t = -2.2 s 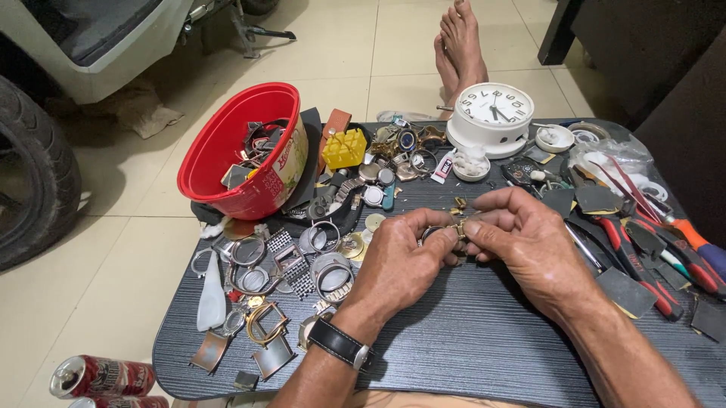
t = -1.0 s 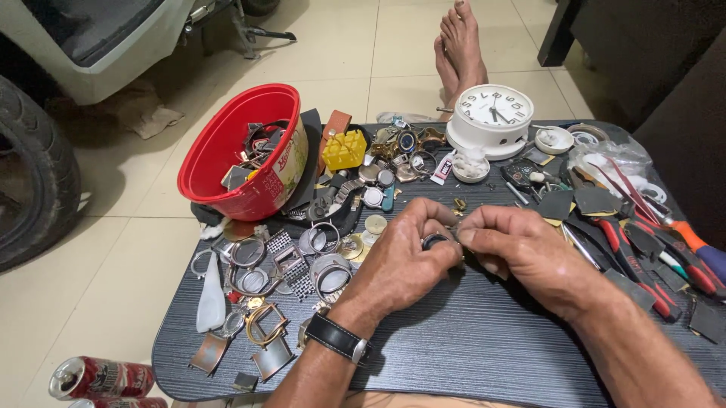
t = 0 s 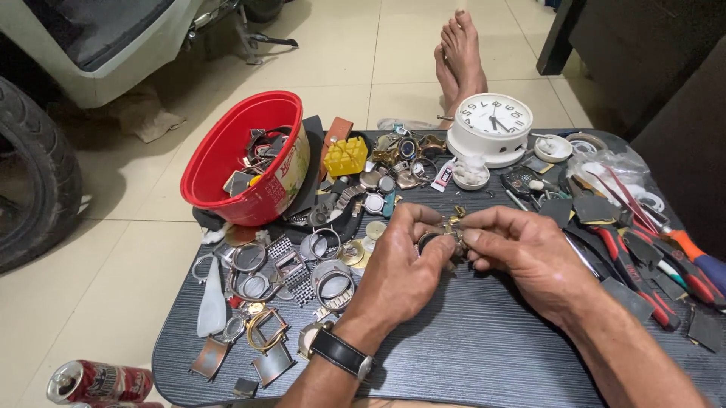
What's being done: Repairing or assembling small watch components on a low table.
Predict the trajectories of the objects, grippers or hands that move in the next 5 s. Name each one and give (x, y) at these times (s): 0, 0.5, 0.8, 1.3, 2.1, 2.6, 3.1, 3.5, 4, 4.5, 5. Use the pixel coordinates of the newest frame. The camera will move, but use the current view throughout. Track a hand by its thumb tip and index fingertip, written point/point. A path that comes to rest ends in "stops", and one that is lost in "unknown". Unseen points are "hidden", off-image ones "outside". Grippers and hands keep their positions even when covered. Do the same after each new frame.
left hand: (445, 243)/(437, 219) (447, 244)/(443, 226) (445, 242)/(438, 225) (447, 243)/(440, 225) (456, 246)/(451, 237) (452, 247)/(454, 240) (452, 245)/(454, 239) (454, 247)/(455, 241) (454, 247)/(455, 242) (449, 234)/(452, 243) (444, 230)/(450, 246)
right hand: (471, 241)/(460, 231) (470, 239)/(468, 215) (470, 236)/(471, 215) (474, 229)/(475, 212) (478, 233)/(474, 215) (481, 229)/(479, 213) (482, 230)/(481, 211) (480, 232)/(481, 209) (481, 232)/(482, 209) (468, 244)/(459, 229) (464, 241)/(459, 234)

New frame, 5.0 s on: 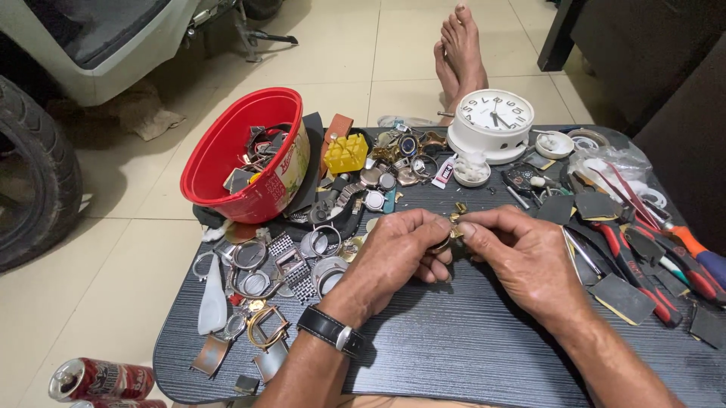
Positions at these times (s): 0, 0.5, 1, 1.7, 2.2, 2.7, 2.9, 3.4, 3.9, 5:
gold metal-band wristwatch: (447, 240) (454, 240) (450, 236) (449, 238) (450, 237) (449, 237) (449, 238) (447, 238) (442, 235) (451, 255)
left hand: (445, 225)/(451, 242) (453, 232)/(455, 242) (454, 240)/(457, 238) (454, 243)/(459, 245) (454, 240)/(456, 241) (455, 242)/(455, 241) (451, 244)/(456, 244) (460, 242)/(457, 247) (456, 238)/(457, 238) (464, 274)/(457, 226)
right hand: (465, 237)/(460, 229) (486, 230)/(476, 213) (485, 229)/(479, 213) (483, 232)/(479, 218) (482, 230)/(478, 213) (483, 229)/(478, 211) (481, 233)/(474, 214) (477, 236)/(464, 227) (481, 239)/(475, 223) (473, 245)/(472, 261)

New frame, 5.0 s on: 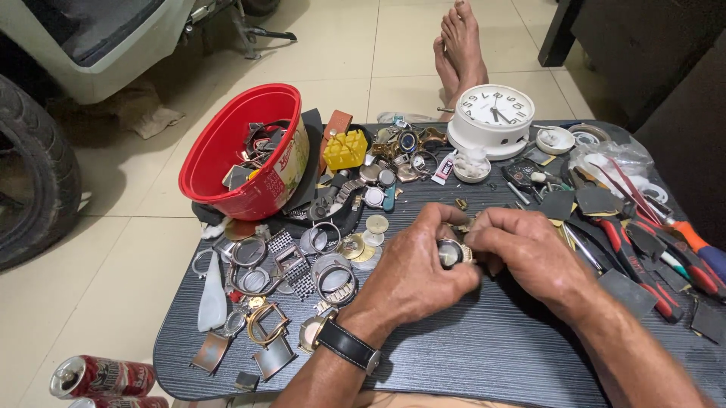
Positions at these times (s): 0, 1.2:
left hand: (465, 271)/(457, 222) (481, 264)/(466, 245)

